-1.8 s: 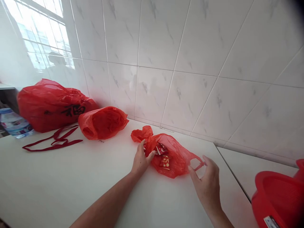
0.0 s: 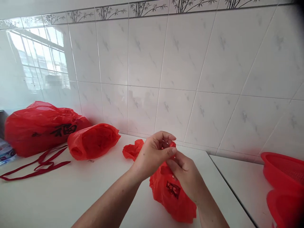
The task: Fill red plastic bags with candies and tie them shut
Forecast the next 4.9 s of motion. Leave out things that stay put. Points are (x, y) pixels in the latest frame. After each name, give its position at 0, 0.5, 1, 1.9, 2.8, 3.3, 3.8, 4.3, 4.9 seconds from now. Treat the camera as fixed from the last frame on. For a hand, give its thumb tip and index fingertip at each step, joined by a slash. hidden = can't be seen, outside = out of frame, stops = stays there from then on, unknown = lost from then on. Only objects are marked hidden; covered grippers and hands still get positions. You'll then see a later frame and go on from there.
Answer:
red plastic bag: (172, 192) (176, 185) (166, 192) (171, 185) (176, 191) (159, 190) (157, 190) (175, 169) (154, 199)
left hand: (175, 148)/(174, 140) (170, 156)/(172, 160) (165, 151)/(165, 157) (154, 166)/(154, 170) (171, 167)/(174, 170) (162, 154)/(164, 156) (157, 150)/(158, 146) (147, 140)/(147, 141) (170, 157)/(168, 149)
right hand: (169, 155)/(165, 155) (183, 149)/(175, 156) (173, 162)/(169, 151) (191, 155)/(186, 152) (179, 157)/(176, 155) (168, 163)/(168, 167) (171, 163)/(166, 166) (190, 148)/(184, 148) (159, 167)/(161, 176)

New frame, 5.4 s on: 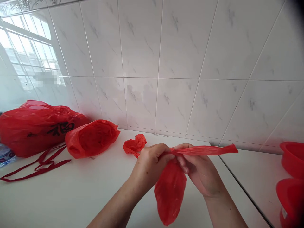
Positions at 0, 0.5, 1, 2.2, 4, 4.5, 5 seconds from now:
red plastic bag: (170, 189) (180, 192) (172, 191) (178, 186) hidden hidden hidden
red plastic bag: (134, 146) (134, 146) (134, 146) (134, 146) (134, 146) (134, 146) (144, 147)
left hand: (169, 155)/(172, 160) (167, 160)/(177, 163) (159, 161)/(163, 162) (169, 167)/(176, 172) unknown
right hand: (184, 150)/(176, 152) (174, 161)/(177, 161) (173, 169)/(171, 164) (177, 155)/(179, 153) (186, 150)/(184, 150) (190, 155)/(187, 155) (187, 153)/(185, 157)

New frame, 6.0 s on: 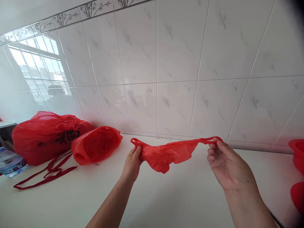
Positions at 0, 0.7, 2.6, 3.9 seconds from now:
red plastic bag: (166, 155) (179, 159) (174, 142) (191, 210)
left hand: (141, 145)/(145, 149) (175, 195)/(186, 195) (141, 157)/(142, 158) (144, 175)/(145, 172)
right hand: (214, 140)/(215, 139) (187, 153)/(182, 146) (215, 158)/(202, 156) (210, 217)/(210, 220)

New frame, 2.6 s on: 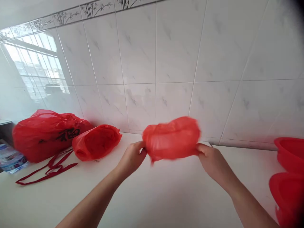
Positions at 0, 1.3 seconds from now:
red plastic bag: (171, 139) (186, 202)
left hand: (140, 154)/(142, 155) (144, 170)/(144, 167)
right hand: (207, 154)/(196, 152) (202, 207)/(203, 210)

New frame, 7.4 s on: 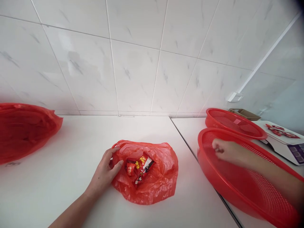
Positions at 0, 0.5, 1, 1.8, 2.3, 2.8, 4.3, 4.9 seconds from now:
red plastic bag: (145, 172) (146, 174) (150, 173) (133, 154) (133, 160) (133, 150) (137, 168) (138, 163)
handful of wrapped candies: (140, 168) (140, 168) (139, 166) (135, 160) (132, 155) hidden hidden hidden
left hand: (122, 159)/(121, 150) (121, 161)/(120, 148) (112, 159)/(117, 152) (93, 120)/(95, 114) (85, 144)/(82, 125) (82, 124)/(79, 108) (123, 138)/(130, 146) (118, 143)/(125, 140)
right hand: (216, 146)/(220, 147) (161, 155)/(155, 155) unknown

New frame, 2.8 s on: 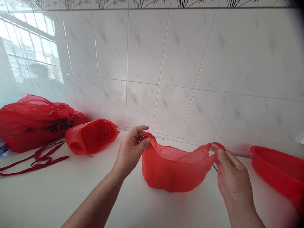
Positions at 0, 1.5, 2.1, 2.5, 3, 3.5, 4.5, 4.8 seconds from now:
red plastic bag: (175, 168) (176, 186) (177, 182) (175, 178) (174, 177) (164, 195) (167, 191) (167, 193)
left hand: (149, 139)/(147, 129) (166, 155)/(171, 164) (162, 158)/(167, 158) (143, 178)/(145, 183) (157, 158)/(158, 159) (176, 158)/(174, 156) (167, 168)/(168, 166) (161, 168)/(164, 172)
right hand: (218, 150)/(212, 146) (177, 160)/(172, 153) (184, 148)/(182, 145) (193, 156)/(189, 150) (186, 147)/(174, 152) (163, 167)/(164, 171) (170, 164)/(168, 166) (167, 168)/(167, 167)

